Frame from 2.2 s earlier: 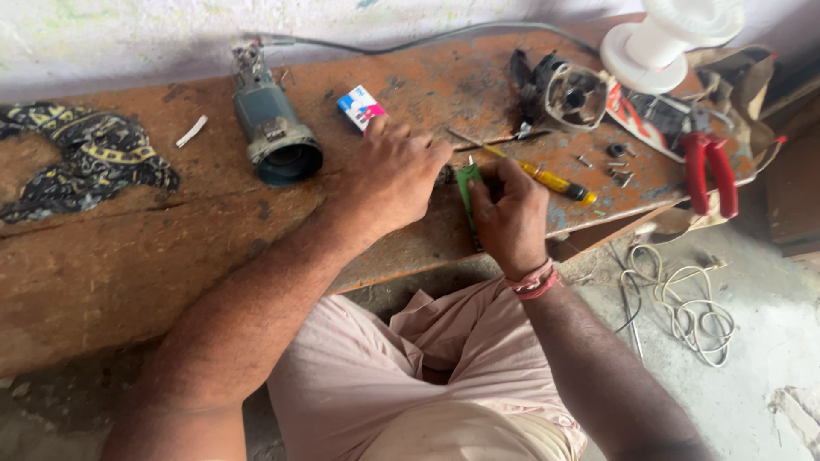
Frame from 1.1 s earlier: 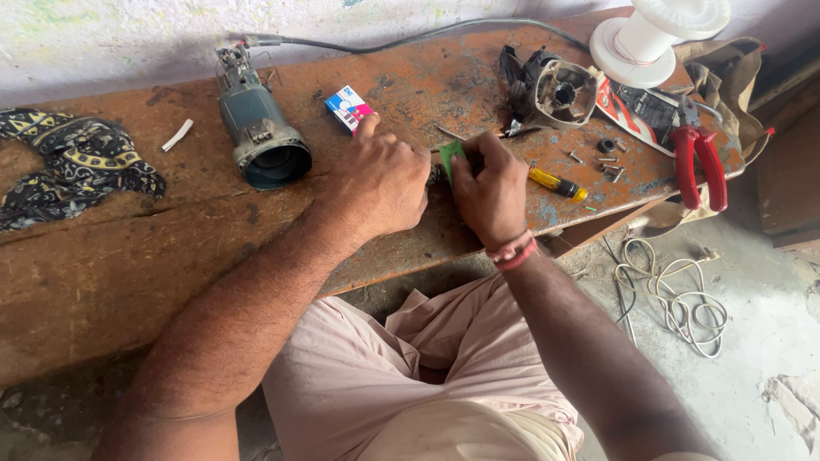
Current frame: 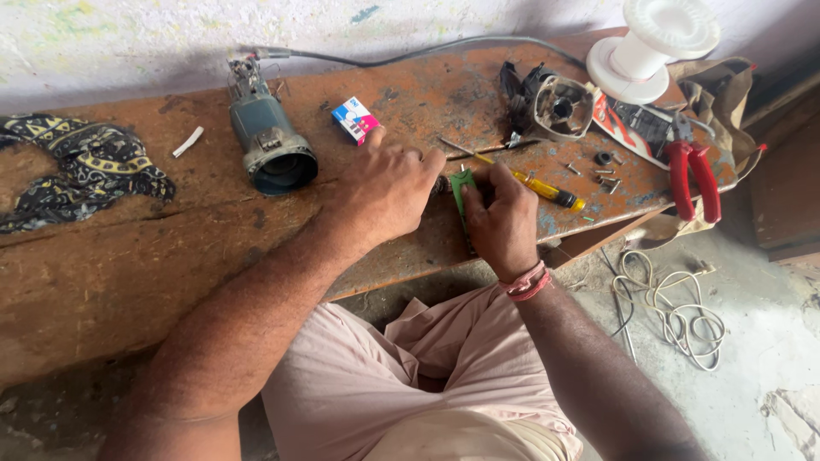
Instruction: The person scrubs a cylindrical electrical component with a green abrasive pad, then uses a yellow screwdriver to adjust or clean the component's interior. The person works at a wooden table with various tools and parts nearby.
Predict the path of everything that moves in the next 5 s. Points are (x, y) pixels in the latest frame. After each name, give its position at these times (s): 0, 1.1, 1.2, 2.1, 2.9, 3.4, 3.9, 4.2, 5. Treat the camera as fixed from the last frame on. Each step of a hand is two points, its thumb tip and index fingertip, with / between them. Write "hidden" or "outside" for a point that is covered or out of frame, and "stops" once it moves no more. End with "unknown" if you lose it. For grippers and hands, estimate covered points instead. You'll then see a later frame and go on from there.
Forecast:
green abrasive strip: (463, 196) (460, 177) (460, 180) (464, 175) (461, 190) (457, 180) (454, 174) (469, 180) (463, 180)
left hand: (413, 185)/(427, 160) (419, 181)/(421, 160) (420, 182)/(425, 166) (421, 185)/(432, 163) (418, 182)/(420, 168) (420, 178)/(430, 163) (417, 181)/(430, 159) (427, 202)/(411, 169) (416, 182)/(413, 177)
right hand: (465, 181)/(475, 175) (468, 167)/(476, 163) (468, 170)/(474, 165) (473, 157)/(478, 158) (467, 174)/(473, 173) (462, 171)/(469, 168) (460, 164)/(469, 161) (477, 167)/(485, 165) (471, 168)/(477, 165)

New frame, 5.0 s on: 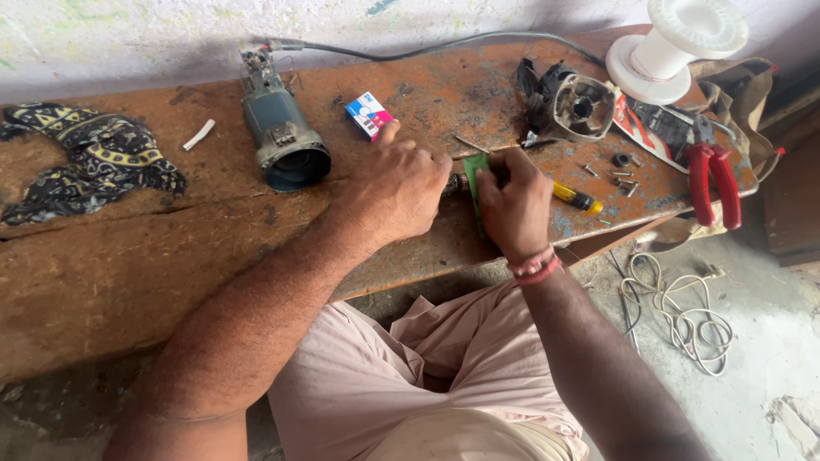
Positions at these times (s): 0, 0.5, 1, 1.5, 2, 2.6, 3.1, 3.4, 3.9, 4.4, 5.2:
green abrasive strip: (474, 181) (480, 200) (473, 199) (470, 192) (479, 193) (473, 190) (473, 198) (471, 190) (471, 198) (488, 185) (474, 196)
left hand: (427, 181)/(424, 176) (430, 187)/(416, 183) (426, 192)/(414, 182) (426, 182)/(423, 169) (437, 202)/(421, 171) (430, 188)/(419, 178) (427, 182)/(425, 169) (429, 173)/(436, 152) (424, 177)/(435, 162) (438, 202)/(423, 167) (428, 177)/(434, 161)
right hand: (482, 168)/(489, 165) (488, 187)/(496, 182) (480, 185)/(488, 179) (478, 183)/(488, 178) (489, 178)/(494, 175) (483, 177)/(492, 177) (481, 179)/(490, 175) (479, 174)/(490, 175) (479, 184)/(487, 180) (501, 168)/(506, 167) (480, 176)/(489, 175)

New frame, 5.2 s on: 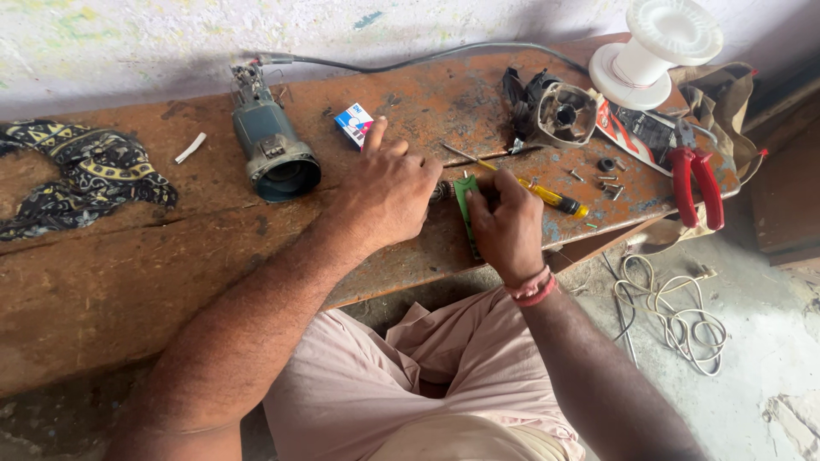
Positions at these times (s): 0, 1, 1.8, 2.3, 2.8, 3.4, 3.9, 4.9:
green abrasive strip: (465, 204) (479, 189) (479, 189) (479, 189) (479, 189) (479, 189) (479, 189) (469, 197)
small metal screw: (620, 164) hidden hidden (650, 161) (633, 172) stops
left hand: (420, 187)/(425, 170) (419, 201)/(426, 170) (420, 201)/(427, 164) (420, 202)/(426, 167) (420, 206)/(426, 166) (421, 205)/(425, 168) (425, 213)/(425, 164) (424, 200)/(413, 174)
right hand: (471, 185)/(479, 183) (556, 167)/(566, 156) (626, 166)/(629, 153) (653, 166)/(657, 164) (637, 181)/(643, 168) (635, 172)/(650, 161) (533, 205)/(540, 197) (472, 189)/(481, 178)

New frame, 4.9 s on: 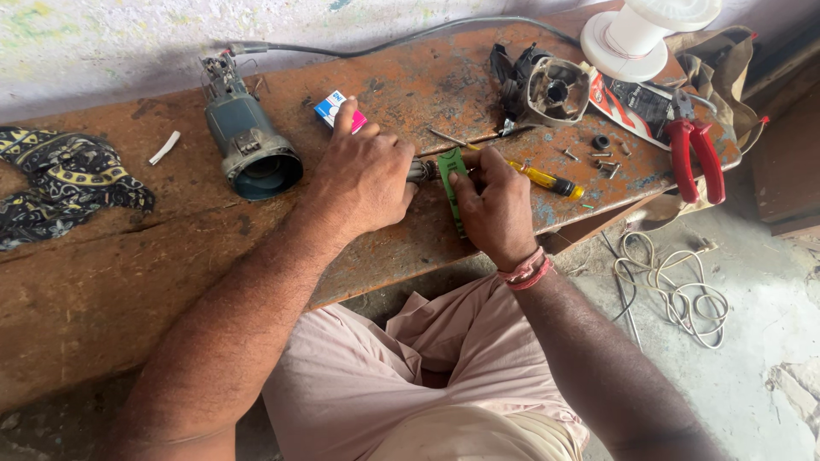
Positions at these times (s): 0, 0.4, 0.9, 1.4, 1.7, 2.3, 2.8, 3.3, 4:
green abrasive strip: (452, 182) (446, 177) (446, 164) (448, 186) (449, 183) (443, 177) (440, 163) (441, 171) (446, 156)
left hand: (407, 188)/(394, 160) (405, 187)/(396, 154) (402, 178)/(397, 157) (403, 181)/(390, 168) (398, 173)/(400, 158) (397, 169)/(405, 157) (398, 173)/(392, 168) (399, 168)/(394, 164) (401, 176)/(408, 155)
right hand: (455, 173)/(464, 162) (446, 164)/(460, 163) (449, 153)/(462, 159) (449, 168)/(461, 169) (450, 168)/(462, 168) (446, 164)/(457, 163) (444, 154)/(456, 157) (444, 158)/(454, 159) (449, 144)/(460, 144)

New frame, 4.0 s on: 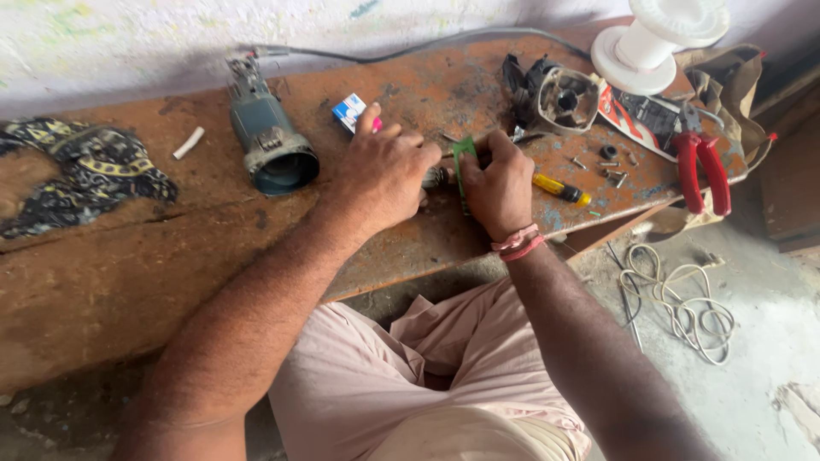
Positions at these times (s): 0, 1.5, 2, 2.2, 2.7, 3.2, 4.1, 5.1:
green abrasive strip: (463, 163) (460, 184) (470, 178) (466, 177) (463, 184) (461, 167) (459, 182) (457, 164)
left hand: (418, 181)/(426, 160) (420, 190)/(415, 165) (423, 198)/(411, 165) (425, 194)/(403, 174) (418, 193)/(416, 164) (417, 182)/(423, 157) (412, 178)/(411, 168) (424, 184)/(404, 173)
right hand: (466, 151)/(476, 152) (463, 172)/(476, 163) (479, 169)/(491, 156) (472, 174)/(483, 159) (465, 172)/(476, 160) (467, 164)/(478, 157) (465, 168)/(476, 159) (462, 160)/(473, 155)

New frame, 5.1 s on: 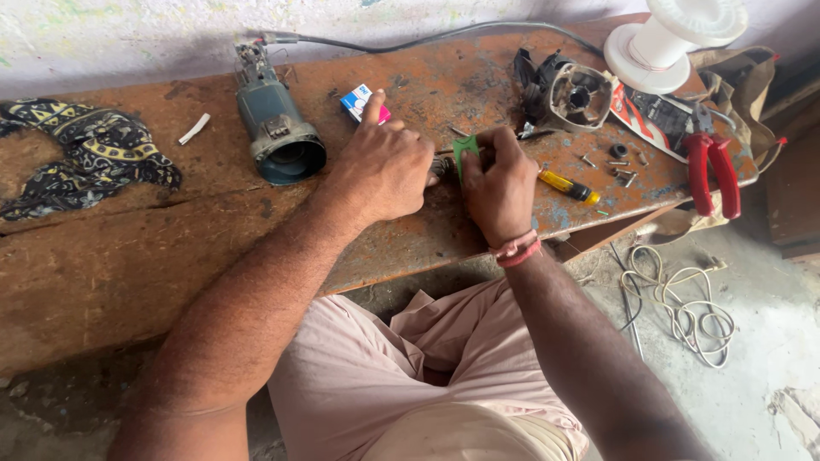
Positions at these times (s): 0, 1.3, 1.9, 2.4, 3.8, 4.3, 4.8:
green abrasive strip: (464, 156) (464, 167) (462, 184) (469, 178) (477, 186) (478, 179) (497, 181)
left hand: (429, 176)/(410, 164) (420, 166)/(425, 148) (415, 165)/(426, 143) (416, 178)/(407, 165) (415, 181)/(411, 163) (411, 176)/(410, 160) (416, 183)/(414, 150)
right hand: (469, 152)/(481, 148) (468, 163)/(479, 150) (467, 172)/(477, 164) (475, 174)/(485, 156) (478, 180)/(486, 163) (484, 178)/(492, 161) (499, 177)/(514, 152)

